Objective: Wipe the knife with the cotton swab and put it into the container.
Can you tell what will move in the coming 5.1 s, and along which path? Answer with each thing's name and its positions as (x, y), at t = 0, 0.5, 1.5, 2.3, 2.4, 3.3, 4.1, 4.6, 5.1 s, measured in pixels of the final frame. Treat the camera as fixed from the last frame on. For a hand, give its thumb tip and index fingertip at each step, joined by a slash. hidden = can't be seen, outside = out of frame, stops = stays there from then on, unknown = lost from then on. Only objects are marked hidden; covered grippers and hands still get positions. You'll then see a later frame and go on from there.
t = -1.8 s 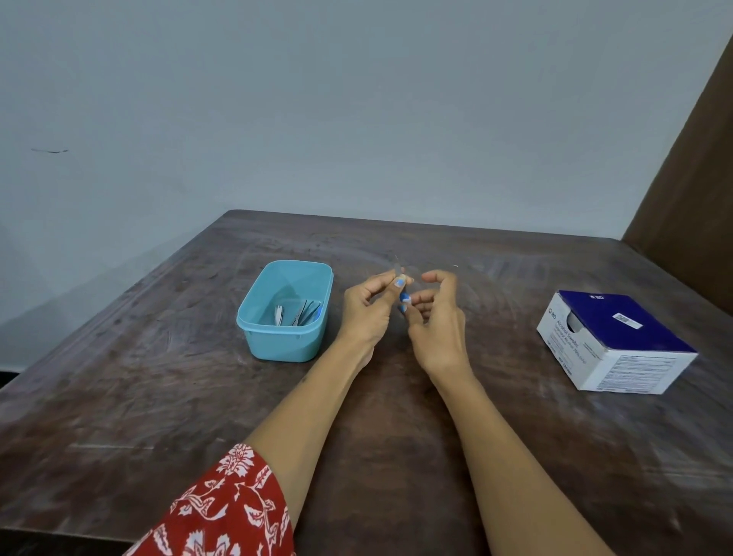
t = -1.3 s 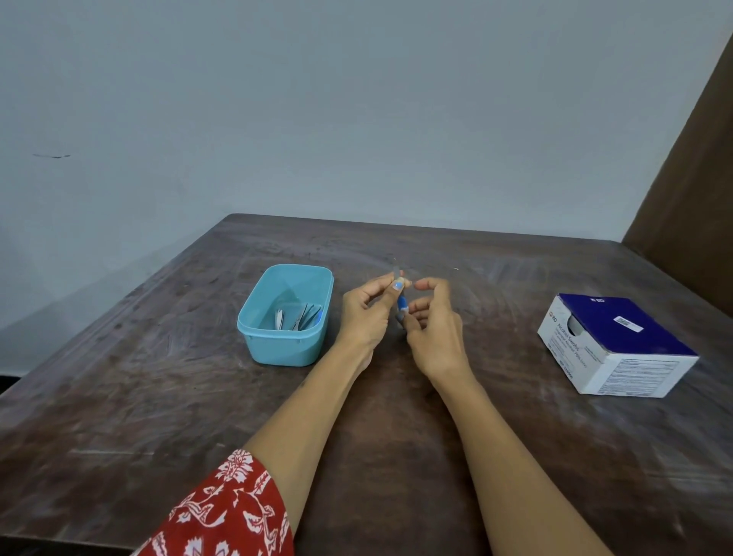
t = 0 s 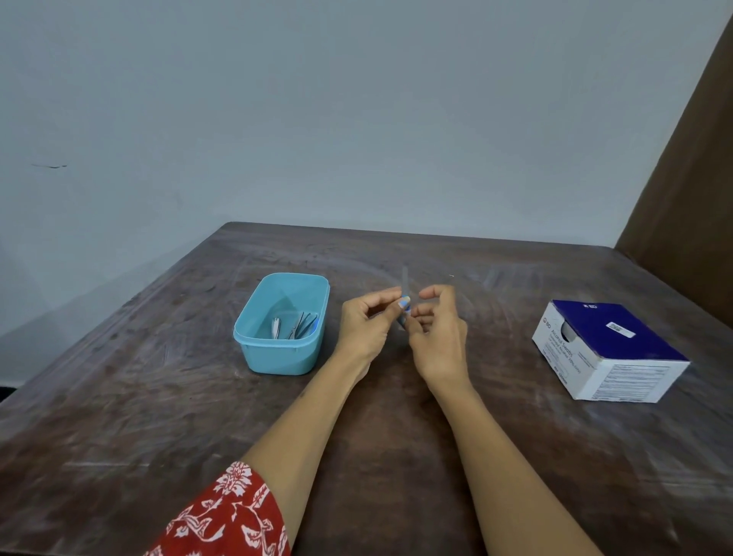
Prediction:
small blue-handled knife: (405, 297) (407, 292) (427, 312) (431, 321) (427, 320) (427, 315) (429, 318) (428, 318) (416, 308)
white cotton swab: hidden (420, 298) (430, 298) (438, 295) (433, 297) (434, 293) (434, 295) (433, 296) (422, 297)
left hand: (404, 303)/(400, 289) (404, 312)/(407, 297) (418, 329)/(426, 317) (420, 345)/(427, 333) (414, 343)/(423, 331) (417, 335)/(423, 322) (419, 340)/(425, 330) (415, 340)/(427, 330) (408, 333)/(416, 319)
right hand: (411, 318)/(419, 296) (426, 301)/(441, 286) (435, 295)/(464, 283) (445, 293)/(477, 285) (438, 296)/(467, 286) (442, 294)/(442, 282) (442, 295)/(442, 288) (443, 297)/(439, 293) (432, 304)/(426, 291)

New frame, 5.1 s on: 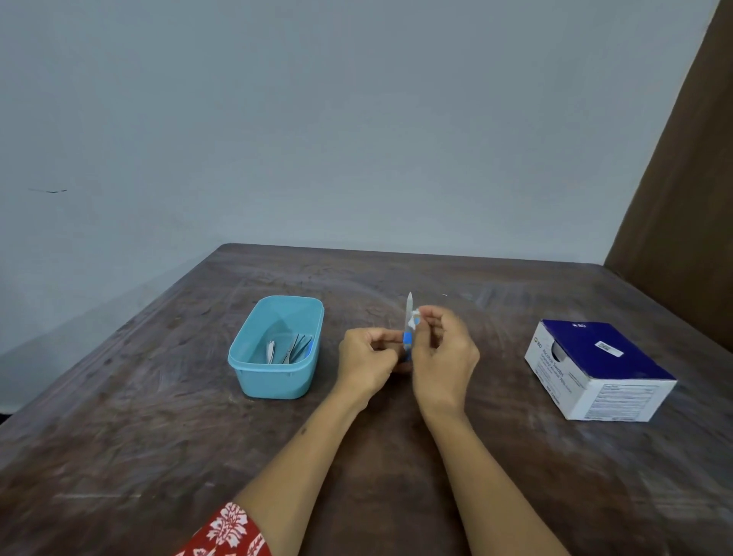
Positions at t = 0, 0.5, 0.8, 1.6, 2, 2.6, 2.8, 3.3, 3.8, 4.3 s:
small blue-handled knife: (409, 328) (412, 332) (414, 335) (415, 342) (422, 345) (413, 336) (410, 333) (413, 334) (409, 329) (411, 340)
white cotton swab: (415, 316) (412, 320) (416, 314) (418, 320) (430, 312) (421, 316) (418, 319) (420, 322) (413, 317) (414, 311)
left hand: (401, 352)/(409, 338) (401, 357)/(414, 347) (407, 359)/(418, 349) (404, 364)/(417, 355) (416, 367)/(425, 360) (415, 360)/(419, 351) (412, 356)/(415, 348) (413, 358)/(417, 349) (406, 345)/(412, 332) (412, 358)/(419, 346)

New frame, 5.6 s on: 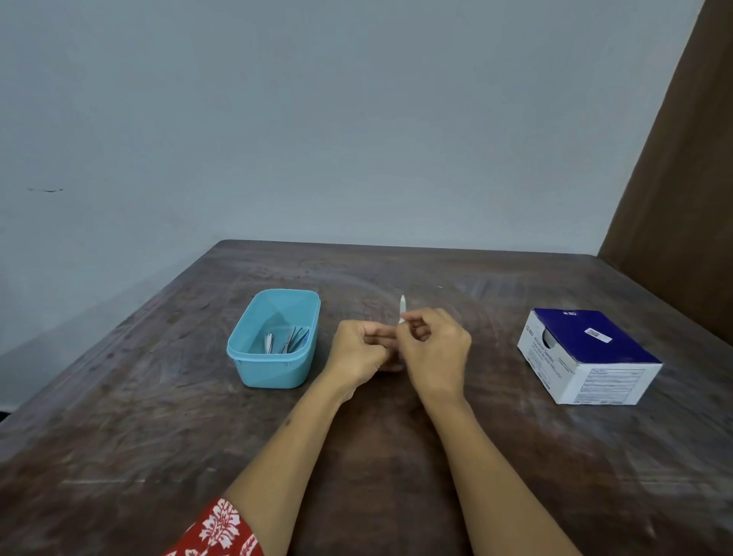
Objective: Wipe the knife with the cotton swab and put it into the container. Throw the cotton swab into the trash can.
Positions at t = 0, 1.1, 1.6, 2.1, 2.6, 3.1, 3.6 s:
small blue-handled knife: (402, 321) (387, 314) (386, 315) (371, 282) hidden hidden hidden
white cotton swab: (402, 321) hidden hidden hidden (400, 325) (409, 322) (662, 469)
left hand: (394, 356)/(406, 337) (376, 328)/(389, 313) (391, 316)/(391, 314) (366, 295)/(370, 286) (282, 324)/(275, 320) (327, 294)/(333, 296) (660, 497)/(685, 471)
right hand: (406, 322)/(403, 315) (391, 338)/(388, 330) (393, 346)/(389, 345) (411, 329)/(407, 326) (404, 327)/(401, 325) (414, 323)/(410, 318) (652, 489)/(659, 472)

